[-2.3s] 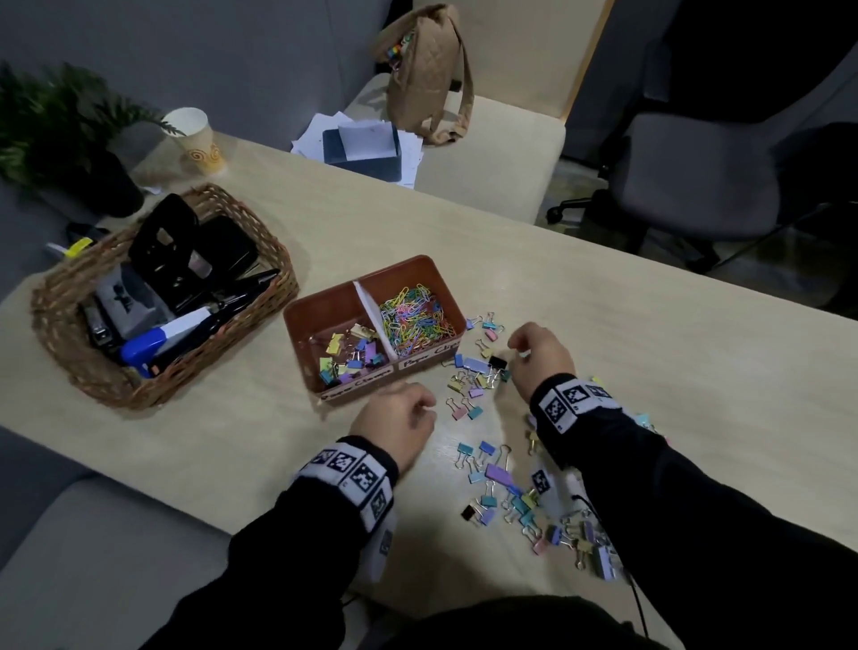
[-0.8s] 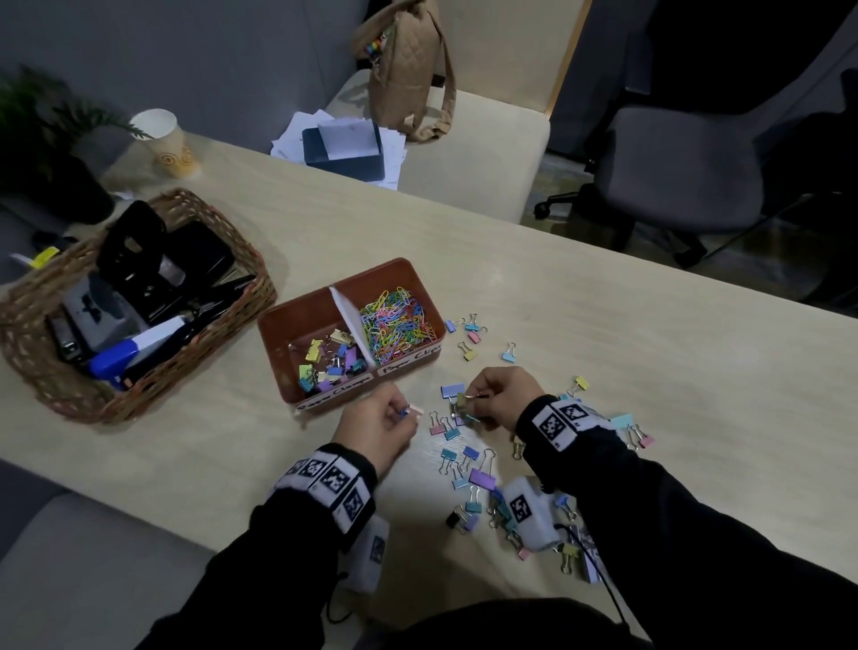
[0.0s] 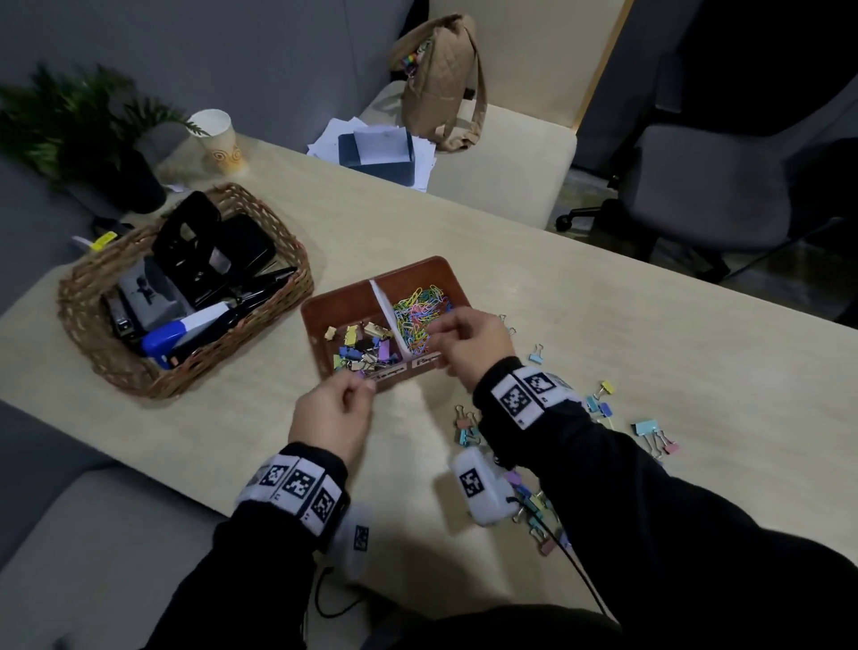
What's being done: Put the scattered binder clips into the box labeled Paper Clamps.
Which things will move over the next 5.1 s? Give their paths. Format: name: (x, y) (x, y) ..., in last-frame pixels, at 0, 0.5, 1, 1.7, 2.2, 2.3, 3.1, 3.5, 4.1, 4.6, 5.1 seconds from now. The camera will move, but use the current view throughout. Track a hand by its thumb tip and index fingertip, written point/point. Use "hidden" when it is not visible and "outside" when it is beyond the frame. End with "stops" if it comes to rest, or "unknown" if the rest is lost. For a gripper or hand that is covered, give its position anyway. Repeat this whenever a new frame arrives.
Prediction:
large blue binder clip: (481, 380) (476, 384) hidden hidden hidden hidden (348, 354) stops
left hand: (368, 380)/(366, 397) (478, 448)/(478, 405) (456, 437)/(458, 423) (442, 424)/(444, 424) (371, 368)/(376, 367) (351, 342)/(355, 344) (461, 397)/(464, 394) (498, 377)/(497, 334) (499, 347)/(499, 330) (496, 366)/(497, 351) (499, 373)/(486, 361)
right hand: (441, 343)/(429, 339) (493, 420)/(463, 388) (501, 429)/(493, 406) (498, 439)/(487, 420) (416, 383)/(411, 385) (390, 354)/(391, 355) (533, 367)/(527, 328) (532, 375)/(501, 326) (553, 378)/(542, 363) (555, 368)/(552, 358) (542, 355)/(548, 354)

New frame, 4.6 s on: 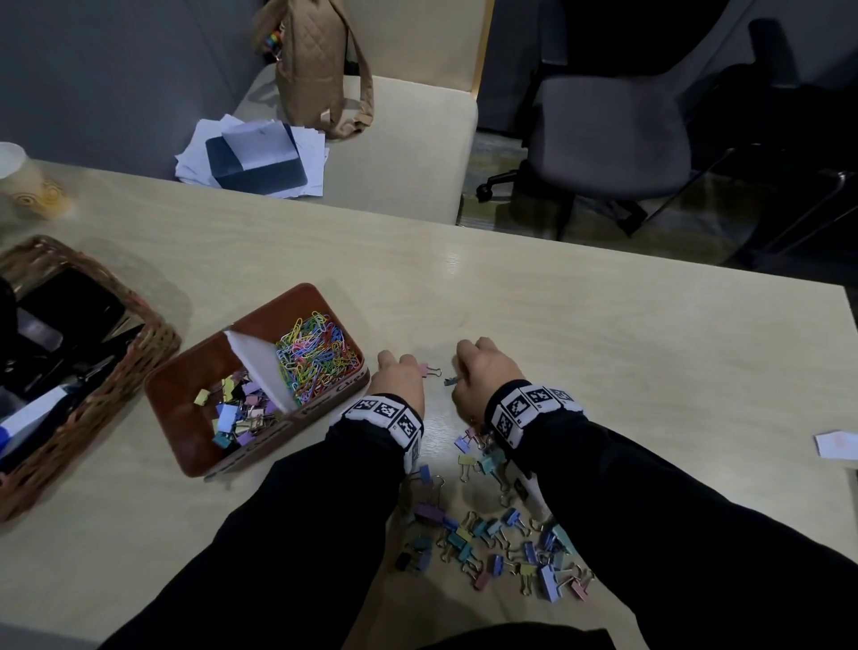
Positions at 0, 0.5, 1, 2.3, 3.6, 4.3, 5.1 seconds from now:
large purple binder clip: (429, 513) (429, 513) (429, 513) (429, 513) (429, 513) (429, 513) (392, 440)
small teal binder clip: hidden hidden (396, 456) (396, 456) (396, 456) (401, 459) (351, 453)
left hand: (404, 389)/(405, 371) (407, 397)/(392, 385) (384, 419)/(375, 406) (206, 428)/(207, 409) (362, 493)/(366, 474) (381, 479)/(380, 463) (335, 471)/(333, 493)
right hand: (467, 378)/(462, 368) (449, 369)/(456, 365) (426, 375)/(422, 361) (330, 412)/(323, 424) (423, 500)/(414, 463) (437, 510)/(417, 480) (389, 455)/(387, 448)

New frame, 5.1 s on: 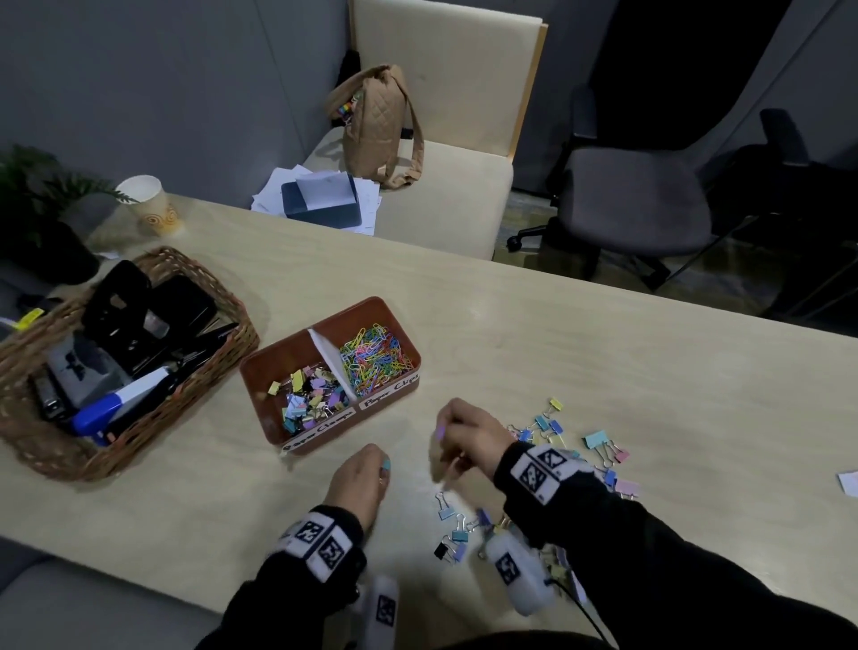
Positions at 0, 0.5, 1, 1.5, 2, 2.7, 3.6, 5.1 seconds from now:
large purple binder clip: (441, 433) (315, 381) (308, 398) stops
small teal binder clip: (385, 465) (264, 402) hidden hidden hidden hidden hidden hidden
teal binder clip: (460, 536) (460, 536) (460, 536) (460, 536) (460, 536) (459, 531) (426, 497) hidden
left hand: (386, 459)/(385, 477) (265, 386)/(280, 385) (339, 417)/(344, 429) (467, 551)/(456, 493) (431, 497)/(432, 488) (460, 528)/(462, 500) (420, 481)/(431, 487) (459, 510)/(456, 500)
right hand: (441, 442)/(438, 437) (324, 377)/(310, 364) (365, 396)/(350, 398) (481, 512)/(471, 488) (490, 508)/(481, 506) (510, 525)/(499, 510) (516, 475)/(510, 488) (504, 530)/(496, 508)

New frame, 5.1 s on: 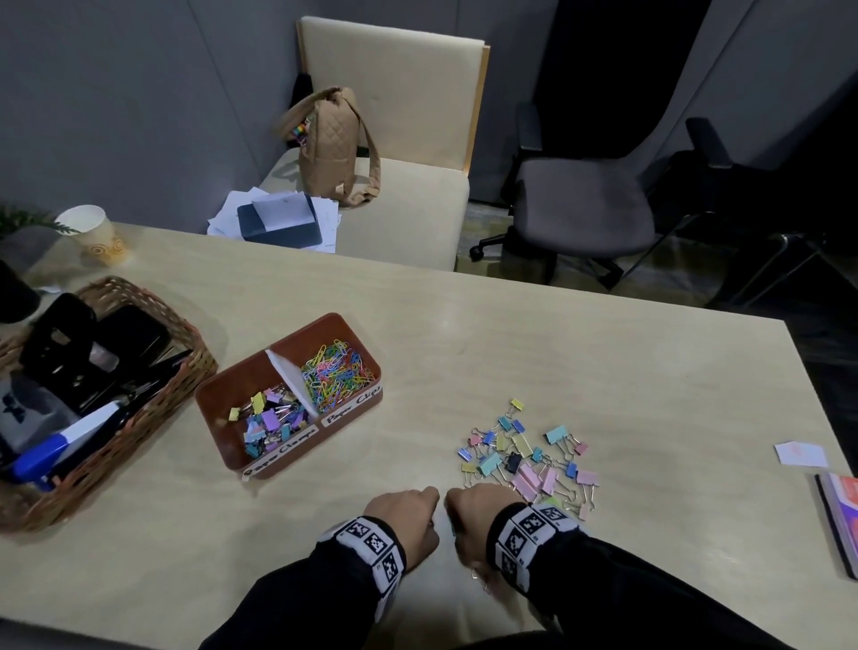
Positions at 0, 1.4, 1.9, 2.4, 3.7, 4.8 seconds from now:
left hand: (429, 517)/(426, 508) (289, 456)/(292, 475) (228, 410)/(248, 408) (263, 407)/(275, 410) (481, 465)/(488, 442) (309, 441)/(323, 436)
right hand: (474, 532)/(465, 511) (369, 425)/(357, 442) (267, 377)/(265, 387) (365, 387)/(356, 388) (539, 448)/(531, 438) (409, 412)/(399, 405)

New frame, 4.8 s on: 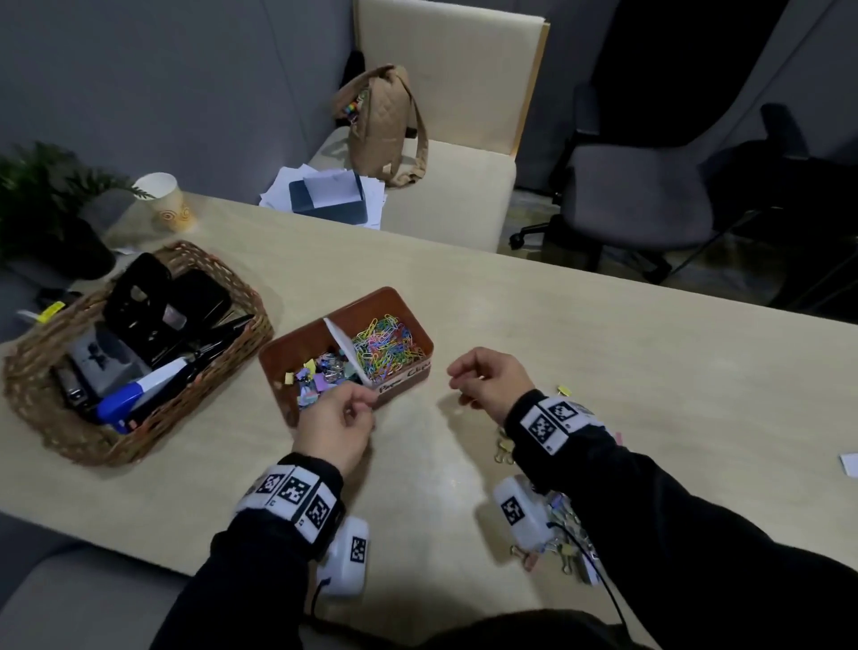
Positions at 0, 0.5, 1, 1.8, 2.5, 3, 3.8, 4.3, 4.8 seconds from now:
large pink binder clip: (569, 470) (569, 470) (593, 476) (495, 423) (412, 378) (376, 387) (320, 399) stops
left hand: (363, 407)/(377, 404) (516, 433)/(527, 429) (568, 468)/(574, 450) (535, 418)/(537, 433) (305, 363)/(321, 368) (328, 371)/(334, 381) (554, 494)/(558, 466) (547, 485)/(543, 471) (510, 419)/(521, 425)
right hand: (461, 388)/(453, 380) (605, 445)/(590, 441) (603, 484)/(590, 463) (601, 441)/(591, 429) (425, 385)/(403, 374) (422, 359)/(410, 342) (582, 461)/(552, 430) (585, 453)/(572, 445) (579, 434)/(569, 427)

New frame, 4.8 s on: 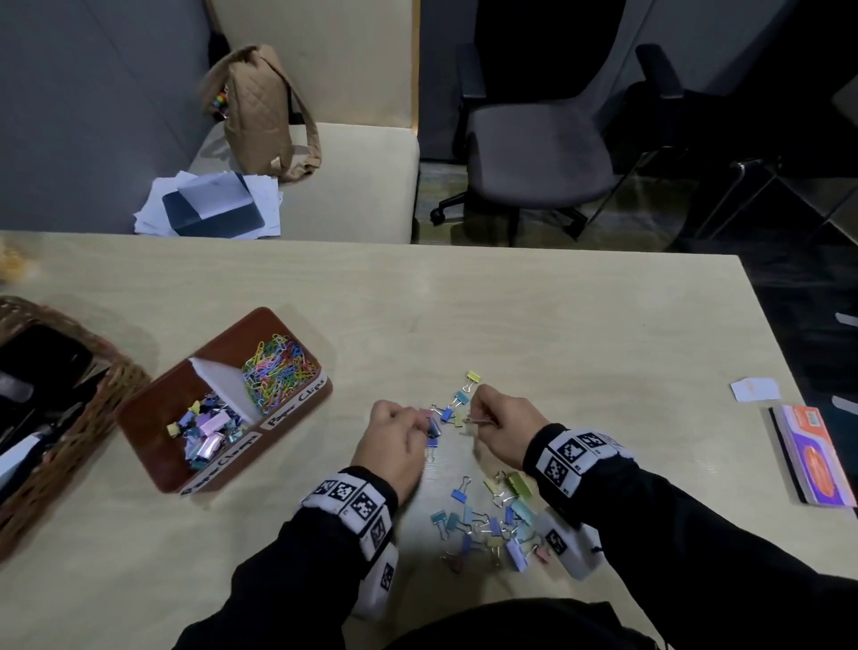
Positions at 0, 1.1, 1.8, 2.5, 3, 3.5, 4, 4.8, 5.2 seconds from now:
left hand: (414, 424)/(427, 427) (330, 442)/(338, 436) (440, 438)/(428, 405) (418, 423)/(415, 422) (384, 426)/(394, 435) (386, 417)/(377, 446) (196, 399)/(221, 437) (266, 416)/(268, 435) (390, 446)/(393, 416)
right hand: (487, 423)/(475, 419) (465, 398)/(453, 396) (523, 444)/(508, 426) (502, 438)/(481, 422) (496, 442)/(481, 425) (482, 442)/(466, 440) (303, 434)/(283, 438) (375, 388)/(361, 389) (482, 403)/(450, 385)

